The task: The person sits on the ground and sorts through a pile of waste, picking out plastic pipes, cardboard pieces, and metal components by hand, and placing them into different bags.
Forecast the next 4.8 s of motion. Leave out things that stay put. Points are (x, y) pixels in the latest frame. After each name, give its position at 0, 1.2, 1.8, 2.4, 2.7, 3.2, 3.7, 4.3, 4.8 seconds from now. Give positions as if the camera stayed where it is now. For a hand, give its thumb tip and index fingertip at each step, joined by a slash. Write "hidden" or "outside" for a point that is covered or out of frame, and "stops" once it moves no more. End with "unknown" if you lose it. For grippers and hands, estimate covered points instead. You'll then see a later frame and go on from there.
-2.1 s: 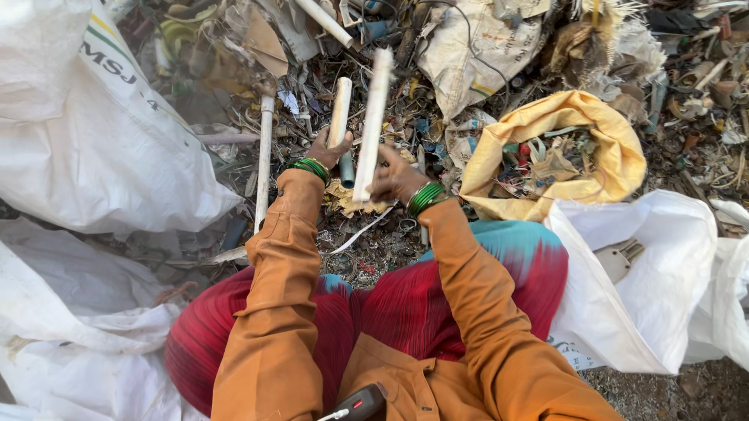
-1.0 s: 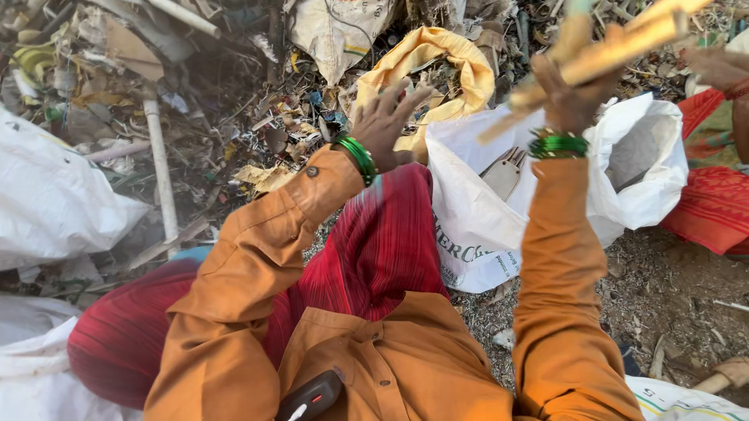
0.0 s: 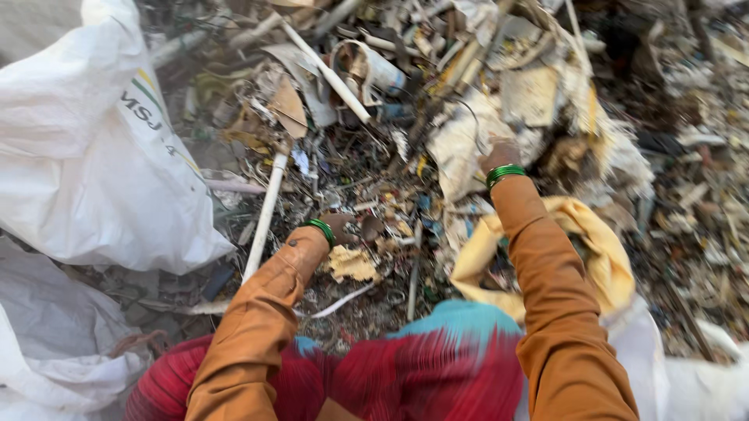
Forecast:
long white pipe with coupling: (328, 72) (325, 74) (296, 142) (295, 154) (291, 162) (305, 151) (311, 158) (374, 163) (689, 329)
white plastic ring fitting: (349, 68) (349, 68) (349, 68) (325, 156) (326, 179) (350, 194) (354, 198) (534, 204) hidden
curved brown plastic piece: hidden (294, 40) (294, 40) (294, 40) (294, 40) (315, 70) (360, 169) outside outside
flat beige plastic piece: hidden (324, 183) (300, 175) (340, 196) (337, 190) (330, 181) (334, 186) (399, 196) (613, 341)
left hand: (355, 242)/(354, 221) (323, 181)/(310, 174) (313, 172)/(311, 174) (330, 188)/(326, 186) (331, 189)/(325, 187) (339, 189)/(333, 183) (338, 194)/(333, 189) (394, 213)/(391, 189) (601, 338)/(622, 313)
right hand: (477, 156)/(491, 143) (362, 127)/(365, 111) (329, 189)/(334, 191) (342, 172)/(347, 147) (345, 219)/(337, 197) (360, 110)/(358, 96) (380, 204)/(386, 198) (503, 236)/(516, 229) (620, 390)/(631, 384)

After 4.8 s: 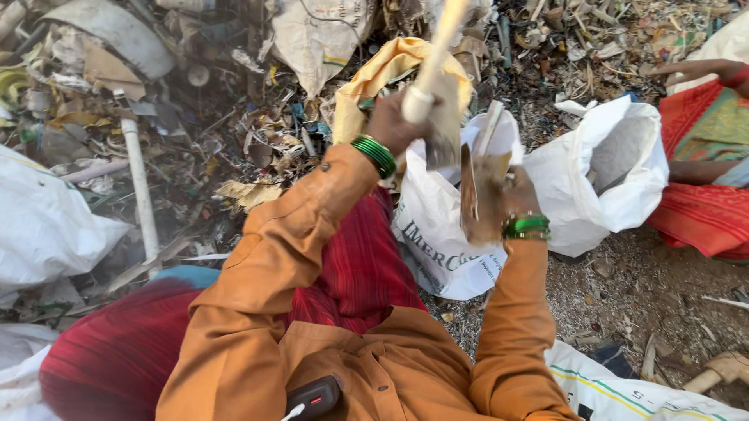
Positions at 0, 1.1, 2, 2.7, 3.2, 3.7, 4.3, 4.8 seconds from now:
long white pipe with coupling: (434, 61) (471, 114) (499, 177) (499, 177) (499, 177) (499, 177) hidden hidden
white woven sack with green lettering: (454, 216) (469, 213) (584, 171) (506, 192) (501, 206) stops
left hand: (433, 128)/(438, 100) (500, 173)/(498, 164) (492, 124)/(504, 116) (264, 222)/(277, 196) (208, 213)/(204, 193) (228, 232)/(223, 214) (212, 267)/(195, 261) (207, 267)/(188, 263)
right hand: (495, 180)/(504, 172) (528, 219)/(522, 190) (628, 224)/(658, 183) (522, 206)/(557, 148) (439, 198)/(431, 153) (330, 209)/(313, 174) (329, 214)/(320, 193) (330, 214)/(319, 195)

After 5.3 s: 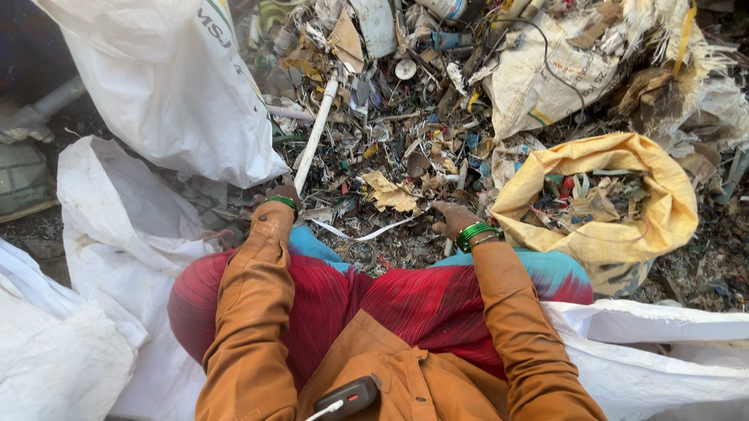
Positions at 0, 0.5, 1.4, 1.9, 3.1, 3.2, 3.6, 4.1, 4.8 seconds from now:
small whitish plastic scraps: hidden hidden (424, 125) (442, 133) (443, 147) (430, 146) (414, 153) (428, 178) (417, 192)
grey plastic shard: hidden hidden hidden hidden (413, 111) (419, 124) (386, 155) (374, 157) (374, 159)
left hand: (296, 202)/(287, 184) (338, 138)/(343, 124) (428, 126)/(423, 117) (449, 111)/(442, 125) (402, 112)/(396, 111) (415, 123)/(405, 122) (401, 148)/(394, 145) (387, 153)/(385, 155) (391, 158)/(384, 156)
right hand: (431, 226)/(430, 199) (443, 197)/(438, 169) (443, 138)/(456, 120) (446, 139)/(444, 130) (455, 129)/(444, 131) (447, 132)/(435, 139) (403, 158)/(424, 138) (432, 193)/(435, 178) (413, 198)/(417, 184)

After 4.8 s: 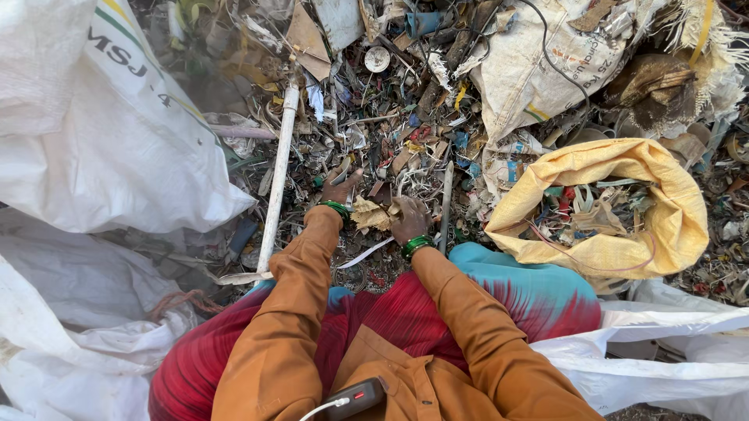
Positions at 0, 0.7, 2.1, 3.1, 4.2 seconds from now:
torn yellowish scrap: (369, 214) (369, 214) (369, 214) (342, 224) (364, 246)
grey plastic shard: (341, 175) (393, 190) hidden hidden hidden
left hand: (359, 173)/(351, 168) (408, 200)/(395, 181) (334, 227)/(320, 206) (313, 250)/(307, 228) (315, 251)/(314, 234)
right hand: (392, 216)/(394, 198) (397, 228)/(405, 218) (707, 359)/outside (348, 242)/(344, 215) (390, 243)/(378, 224)

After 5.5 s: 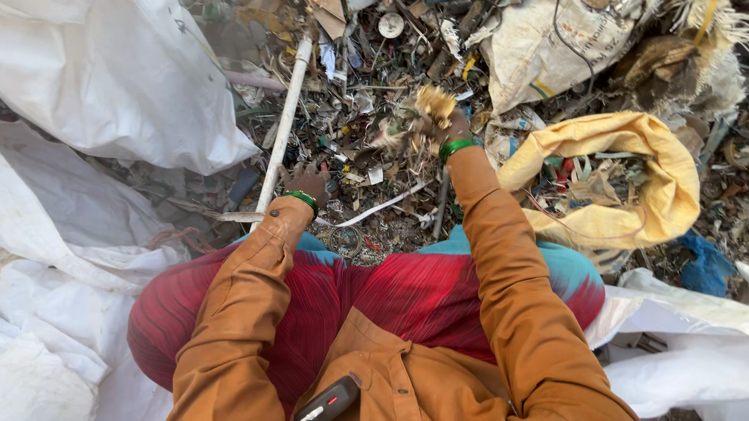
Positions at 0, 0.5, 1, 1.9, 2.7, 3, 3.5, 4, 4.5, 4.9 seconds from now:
torn yellowish scrap: (435, 105) (457, 127) (393, 184) (307, 147) (282, 132) (286, 132) (296, 131) (288, 142) stops
short black wire: hidden hidden hidden hidden hidden hidden (354, 87) (296, 150) (291, 137) (288, 137)
left hand: (327, 195)/(324, 177) (325, 198)/(323, 178) (324, 202)/(325, 184) (318, 150)/(313, 145) (296, 141)/(289, 139) (296, 139)/(284, 128) (314, 143)/(304, 127) (309, 145)/(318, 142) (314, 144)/(309, 138) (312, 144)/(300, 133)
right hand: (425, 124)/(436, 114) (476, 134)/(465, 132) (399, 191)/(403, 176) (324, 185)/(345, 127) (396, 182)/(396, 181) (345, 212)/(350, 208) (358, 102)/(363, 114) (294, 187)/(294, 167) (394, 170)/(393, 167) (351, 167)/(353, 156)

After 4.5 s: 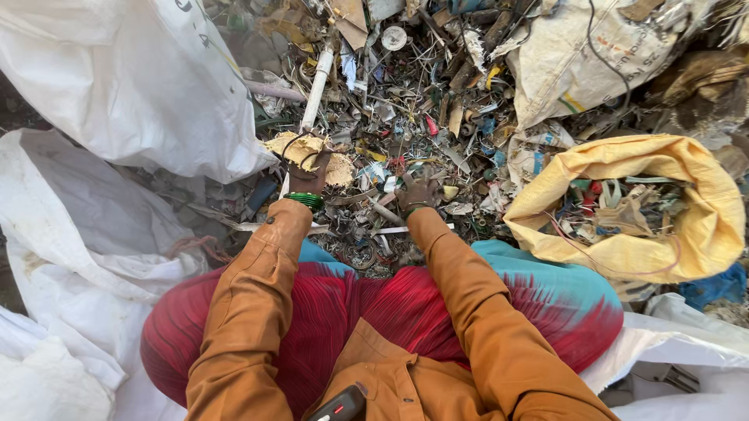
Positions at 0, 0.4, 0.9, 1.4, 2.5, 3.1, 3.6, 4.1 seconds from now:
torn yellowish scrap: (309, 156) (304, 153) (303, 154) (306, 155) (325, 157) (338, 150) (404, 111) (574, 77)
small green plastic scrap: hidden hidden (403, 187) (405, 176) (397, 145) (387, 160) (439, 106) (676, 59)
short black wire: (304, 147) (301, 148) (300, 156) (307, 154) (326, 156) hidden hidden hidden
left hand: (328, 155)/(323, 149) (325, 154)/(314, 143) (324, 157)/(314, 144) (302, 153)/(310, 146) (342, 163)/(333, 146) (360, 152)/(372, 169) (393, 142)/(371, 91) (358, 149)/(356, 114)
right hand: (408, 180)/(407, 176) (364, 176)/(366, 165) (403, 191)/(410, 169) (405, 185)/(403, 169) (402, 154)/(397, 135) (370, 169)/(373, 155) (406, 124)/(412, 101) (621, 59)/(618, 50)

